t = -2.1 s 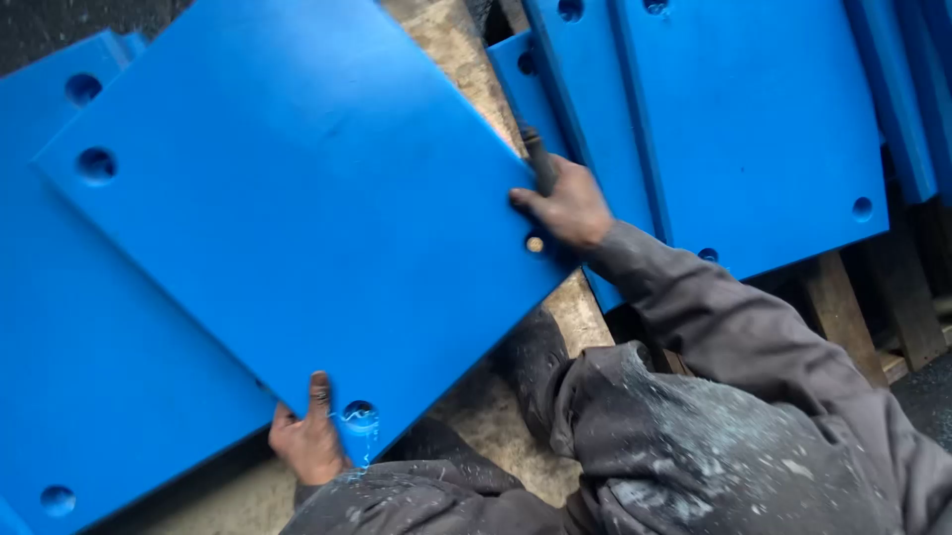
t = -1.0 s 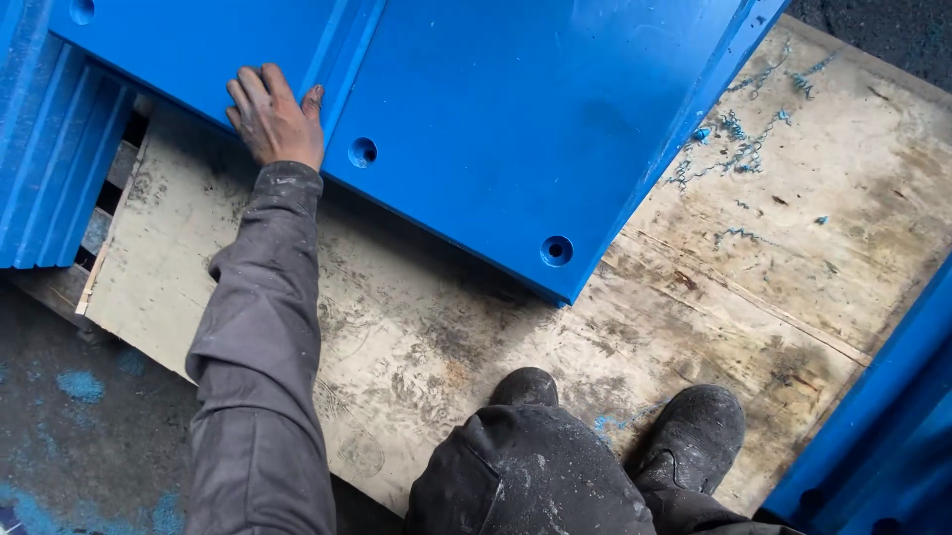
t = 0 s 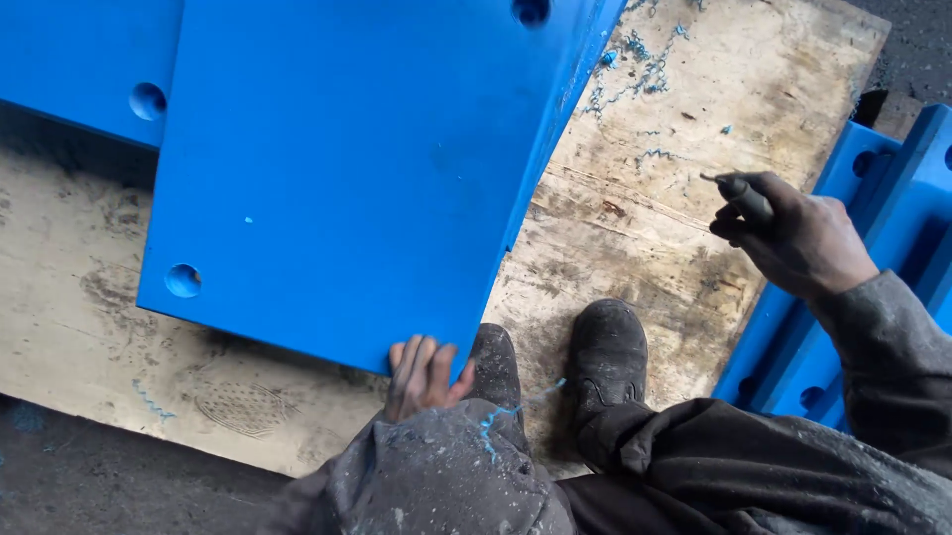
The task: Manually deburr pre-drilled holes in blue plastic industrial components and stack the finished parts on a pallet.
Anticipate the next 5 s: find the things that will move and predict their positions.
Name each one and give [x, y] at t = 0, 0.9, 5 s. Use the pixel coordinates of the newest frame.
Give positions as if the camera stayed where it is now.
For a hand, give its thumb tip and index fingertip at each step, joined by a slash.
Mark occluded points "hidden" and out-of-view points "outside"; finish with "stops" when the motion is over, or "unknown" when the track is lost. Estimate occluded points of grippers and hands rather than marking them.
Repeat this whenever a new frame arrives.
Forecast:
dark handheld deburring tool: [747, 201] [540, 59] hidden
blue plastic plate with corner holes: [354, 156] hidden [331, 147]
right hand: [720, 223]/[731, 179] [566, 52]/[566, 37] unknown

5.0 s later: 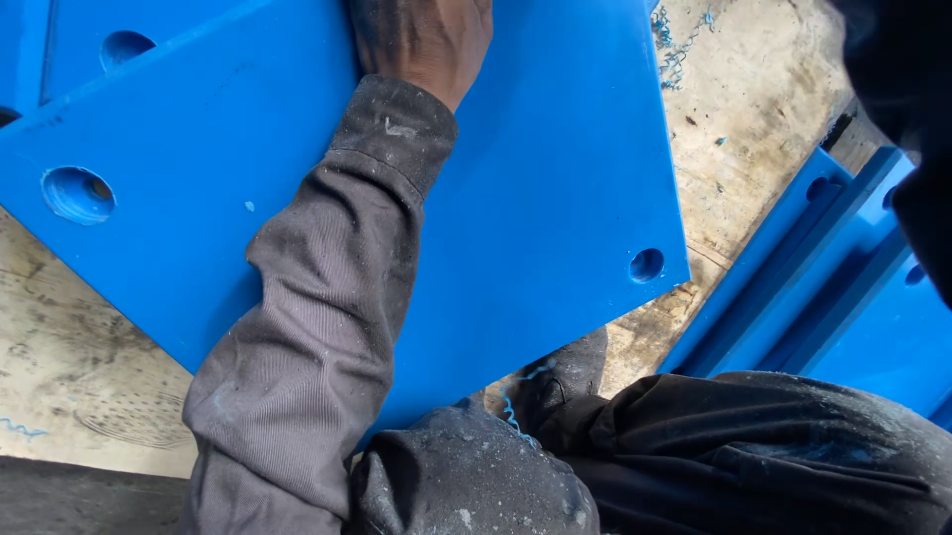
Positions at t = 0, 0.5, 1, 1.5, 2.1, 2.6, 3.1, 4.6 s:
dark handheld deburring tool: hidden [798, 111] [812, 291] [840, 448] [766, 373] [660, 265] [563, 207] [616, 217]
blue plastic plate with corner holes: [372, 186] [470, 196] [739, 246] [928, 397] [884, 416] [849, 431] stops
blue plastic plate with corner holes: [119, 42] [119, 42] [119, 42] [119, 42] [496, 102] [406, 148] [370, 182] [432, 158]
left hand: outside/[454, 14] [293, 214]/[162, 194] [465, 275]/[430, 239] [741, 308]/[646, 272] [416, 291]/[408, 264] [466, 243]/[463, 226] [492, 251]/[481, 229] [335, 261]/[323, 231]

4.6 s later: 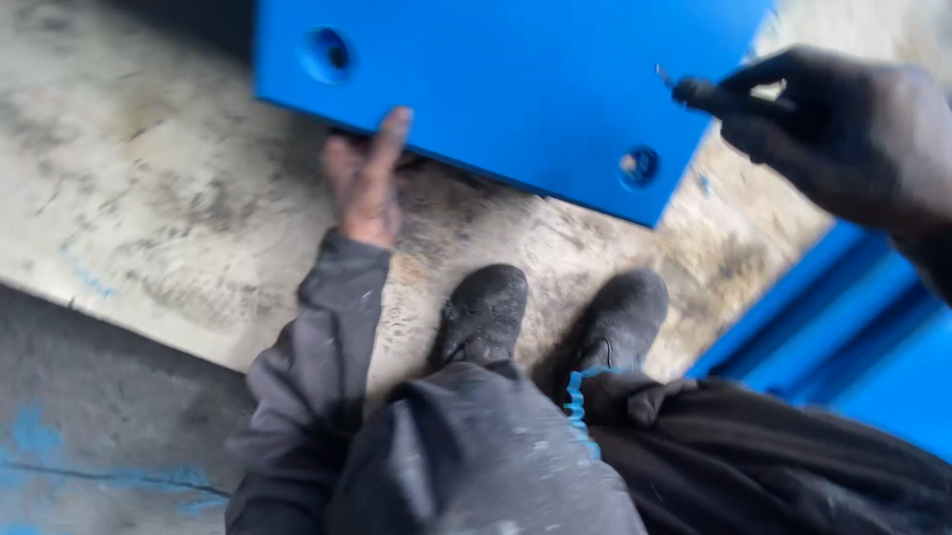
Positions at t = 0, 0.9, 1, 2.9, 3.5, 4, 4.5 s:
dark handheld deburring tool: [721, 101] [327, 33] [323, 12] hidden [828, 184] [907, 434] [865, 364]
blue plastic plate with corner holes: [506, 74] [532, 80] [529, 76] [568, 44] [692, 26] [921, 312] [932, 423]
left hand: [414, 131]/[403, 105] [432, 105]/[432, 79] [426, 106]/[429, 80] [344, 92]/[300, 74] [484, 162]/[467, 149] [868, 337]/[834, 289] [735, 153]/[752, 102]
right hand: [718, 130]/[722, 88] [357, 54]/[322, 22] [366, 41]/[332, 6] unknown

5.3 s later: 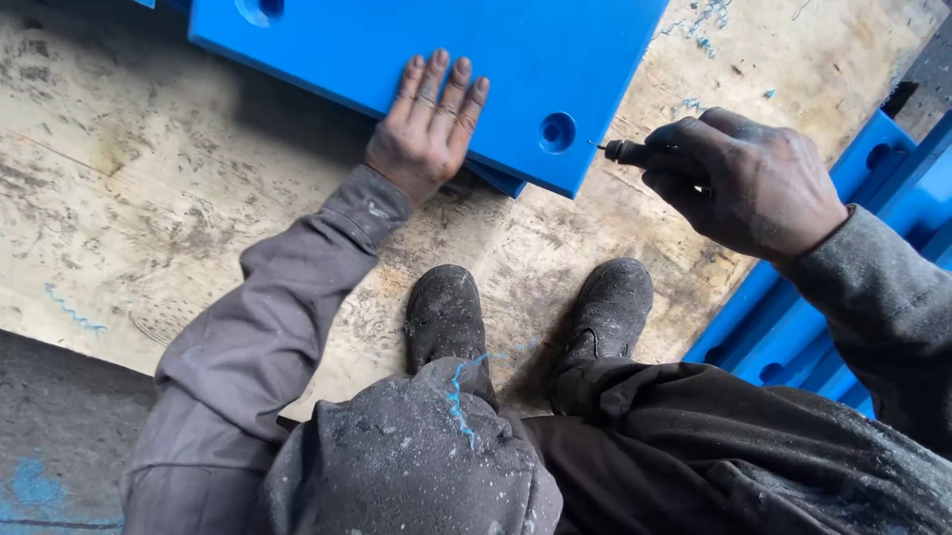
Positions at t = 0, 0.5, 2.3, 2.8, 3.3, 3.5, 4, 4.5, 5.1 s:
dark handheld deburring tool: [647, 156] [589, 131] [583, 59] [479, 59] [386, 58] [340, 58] hidden hidden outside
blue plastic plate with corner holes: [431, 52] [431, 82] [415, 95] [371, 93] [371, 90] [394, 106] [380, 108] [431, 47] [429, 23]
left hand: [454, 105]/[481, 79] [459, 103]/[498, 74] [371, 108]/[287, 77] [346, 97]/[297, 61] [349, 88]/[310, 55] [360, 88]/[321, 54] [363, 87]/[338, 59] [445, 108]/[397, 108] [301, 178]/[272, 167]
right hand: [655, 180]/[657, 142] [619, 150]/[609, 115] [603, 67]/[593, 27] unknown

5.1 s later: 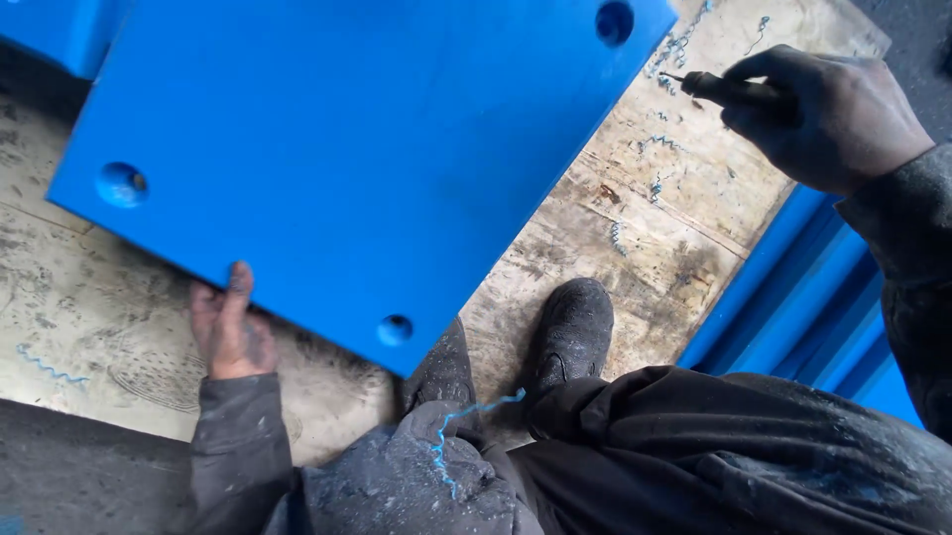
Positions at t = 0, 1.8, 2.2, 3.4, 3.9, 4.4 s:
dark handheld deburring tool: [732, 92] hidden [822, 36] hidden hidden hidden
blue plastic plate with corner holes: [350, 141] [321, 135] [343, 132] hidden [327, 162] [342, 168]
left hand: [254, 270]/[229, 257] [491, 16]/[432, 19] outside unknown

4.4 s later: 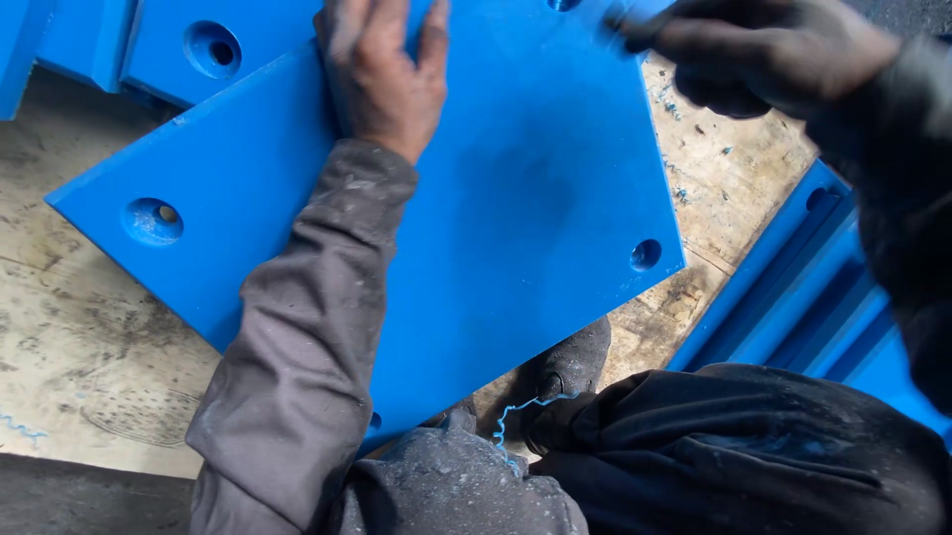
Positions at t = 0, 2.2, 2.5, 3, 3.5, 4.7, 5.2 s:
dark handheld deburring tool: hidden hidden [782, 263] [774, 245] [710, 218] [662, 146] [641, 194]
blue plastic plate with corner holes: hidden outside outside [314, 32] [477, 138] [482, 151] [472, 163]
left hand: [444, 16]/outside outside outside [494, 152]/[510, 115] [489, 259]/[538, 220] [478, 208]/[542, 172] [477, 197]/[534, 163]

